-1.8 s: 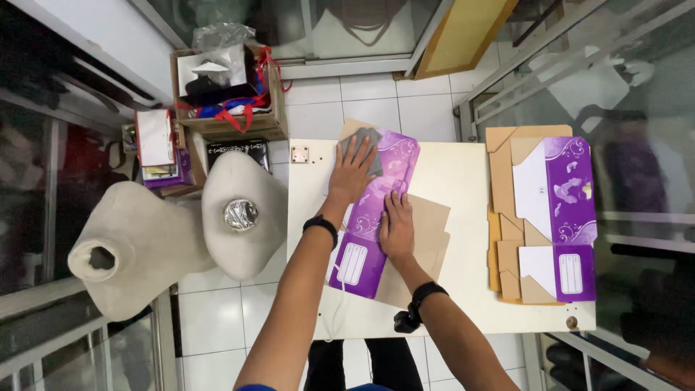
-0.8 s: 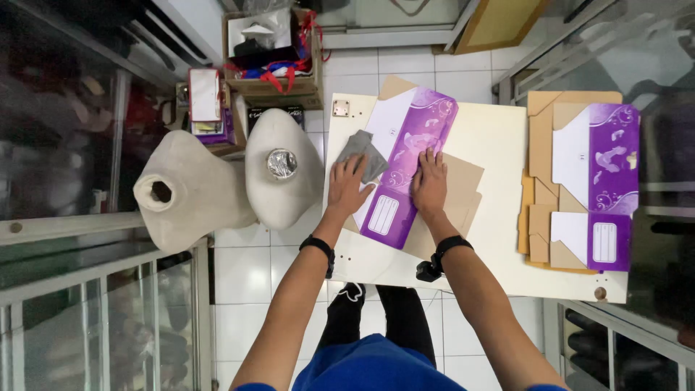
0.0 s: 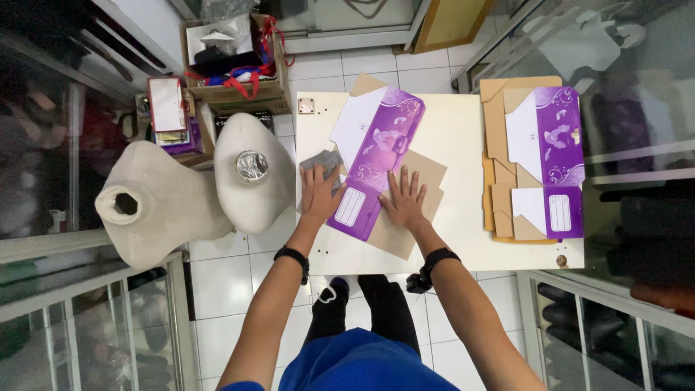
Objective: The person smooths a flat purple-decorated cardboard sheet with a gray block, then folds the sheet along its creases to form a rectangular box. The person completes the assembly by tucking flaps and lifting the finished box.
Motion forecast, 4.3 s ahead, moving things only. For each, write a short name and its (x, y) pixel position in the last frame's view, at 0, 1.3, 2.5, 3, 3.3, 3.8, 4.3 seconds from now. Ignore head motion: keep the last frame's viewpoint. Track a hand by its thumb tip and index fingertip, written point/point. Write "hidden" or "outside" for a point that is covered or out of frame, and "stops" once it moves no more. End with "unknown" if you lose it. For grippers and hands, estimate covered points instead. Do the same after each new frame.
purple and white cardboard box blank: (376, 164) (362, 172) (363, 159) (360, 166) (360, 174) (364, 185) (376, 183)
gray wiping pad: (319, 172) (355, 210) (302, 193) (363, 226) (391, 236) (325, 238) (340, 234)
left hand: (343, 186)/(337, 166) (370, 228)/(365, 201) (325, 210)/(310, 186) (384, 251)/(380, 222) (400, 258)/(398, 230) (345, 259)/(344, 227) (359, 251)/(354, 225)
right hand: (379, 195)/(390, 169) (375, 192)/(389, 167) (375, 183)/(387, 160) (395, 184)/(390, 170) (418, 228)/(413, 210) (414, 229)/(415, 210) (425, 230)/(451, 211)

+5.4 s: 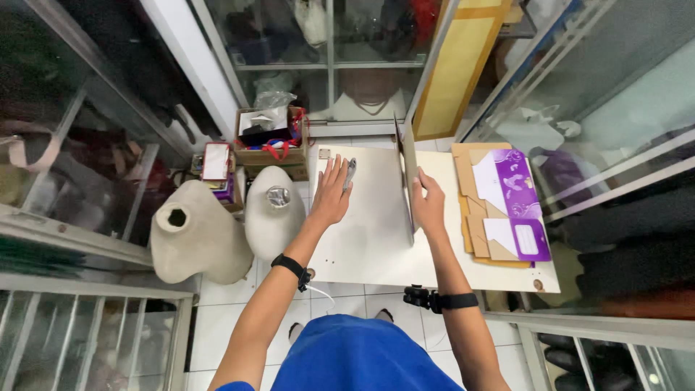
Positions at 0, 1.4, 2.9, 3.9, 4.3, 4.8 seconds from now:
purple and white cardboard box blank: (408, 176) (348, 196) (353, 189) (355, 188) (390, 195) (390, 192)
gray wiping pad: (349, 173) (379, 231) (379, 174) (367, 182) (401, 188) (376, 177)
left hand: (351, 185)/(345, 159) (350, 225)/(352, 220) (347, 206)/(345, 194) (349, 205)/(344, 192) (339, 204)/(337, 190) (341, 203)/(340, 190)
right hand: (416, 179)/(418, 168) (378, 234)/(392, 212) (367, 173)/(374, 159) (353, 182)/(358, 166) (390, 189)/(396, 172) (364, 176)/(375, 160)

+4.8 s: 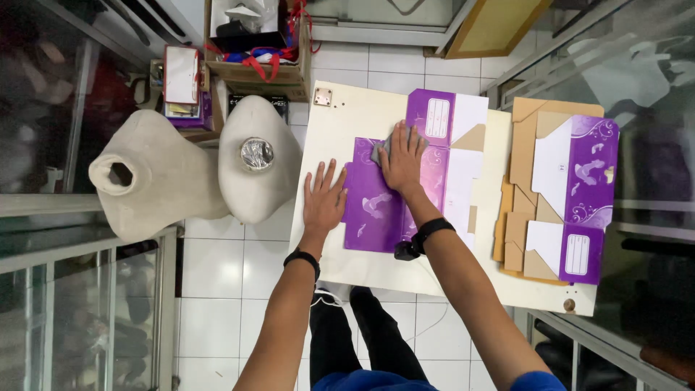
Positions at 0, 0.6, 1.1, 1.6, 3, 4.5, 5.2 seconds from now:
purple and white cardboard box blank: (415, 179) (425, 191) (429, 192) (423, 181) (433, 186) (423, 188) (421, 186)
gray wiping pad: (397, 151) (398, 216) (388, 239) (392, 170) (376, 236) (446, 270) (471, 244)
left hand: (345, 191)/(345, 170) (360, 209)/(364, 186) (361, 210)/(361, 185) (360, 210)/(359, 185) (365, 206)/(365, 177) (412, 229)/(410, 205) (412, 228)/(410, 203)
right hand: (380, 149)/(400, 123) (381, 215)/(399, 192) (376, 238)/(394, 215) (376, 168)/(391, 145) (360, 238)/(376, 210) (443, 234)/(458, 210) (454, 254)/(468, 226)

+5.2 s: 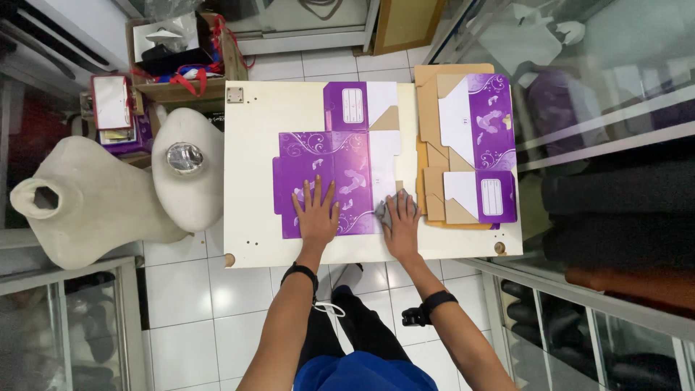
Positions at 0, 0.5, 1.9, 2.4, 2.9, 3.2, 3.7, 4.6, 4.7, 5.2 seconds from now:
purple and white cardboard box blank: (340, 164) (340, 167) (332, 187) (334, 194) (331, 186) stops
gray wiping pad: (395, 211) (379, 216) (376, 183) (375, 182) (371, 120) (361, 122) (348, 122) (329, 148) (324, 138) (315, 114)
left hand: (337, 203)/(332, 181) (333, 203)/(322, 182) (315, 226)/(311, 203) (333, 175)/(322, 154) (330, 172)/(314, 149) (329, 171)/(314, 150) (325, 170)/(314, 151) (338, 175)/(305, 149) stops
right hand: (383, 224)/(388, 195) (366, 236)/(364, 204) (363, 198)/(365, 170) (363, 202)/(361, 172) (357, 135)/(358, 105) (347, 136)/(349, 103) (334, 132)/(334, 107) (323, 160)/(313, 140) (319, 149)/(310, 128) (309, 126)/(303, 106)

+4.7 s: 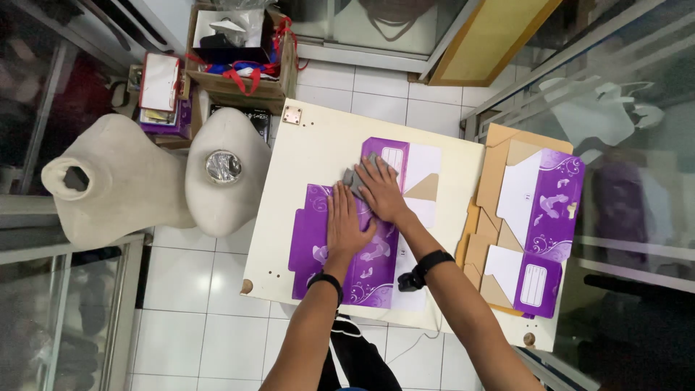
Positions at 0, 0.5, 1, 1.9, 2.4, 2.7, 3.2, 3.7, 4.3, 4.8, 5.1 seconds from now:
purple and white cardboard box blank: (365, 229) (366, 229) (369, 234) (367, 234) (364, 247) (364, 258) (343, 262) (329, 254) (306, 249) (300, 247) (299, 244)
gray wiping pad: (367, 176) (363, 147) (380, 184) (484, 254) stops
left hand: (373, 221)/(345, 187) (373, 220)/(343, 186) (373, 221)/(356, 185) (385, 254)/(369, 224) (400, 307)/(374, 258) (406, 298)/(367, 253) (363, 274)/(355, 247) (327, 271)/(328, 247) (295, 254)/(294, 231) (296, 248)/(290, 231) (307, 242)/(294, 219)
right hand: (360, 189)/(357, 165) (354, 159)/(353, 137) (366, 196)/(369, 176) (434, 265)/(443, 248) (423, 260)/(417, 252) (421, 259)/(409, 250) (374, 255)/(386, 236) (347, 268)/(359, 240) (337, 298)/(356, 258) (326, 310)/(350, 257) (312, 315)/(336, 262)

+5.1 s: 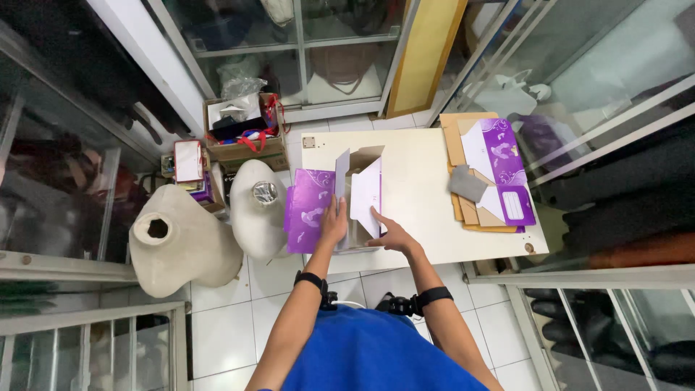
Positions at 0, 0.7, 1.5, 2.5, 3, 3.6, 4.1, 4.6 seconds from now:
purple and white cardboard box blank: (342, 203) (341, 202) (336, 204) (337, 212) (336, 218) (337, 220) (338, 219) (342, 214)
left hand: (347, 201)/(331, 195) (358, 203)/(325, 199) (353, 205)/(334, 198) (353, 206)/(328, 180) (353, 214)/(333, 187) (355, 214)/(331, 190) (354, 215)/(329, 188) (356, 203)/(325, 183)
right hand: (366, 244)/(371, 206) (367, 251)/(365, 231) (370, 223)/(382, 231) (368, 217)/(383, 198) (356, 166)/(364, 174) (361, 195)/(377, 177) (358, 200)/(379, 193) (365, 194)/(380, 183)

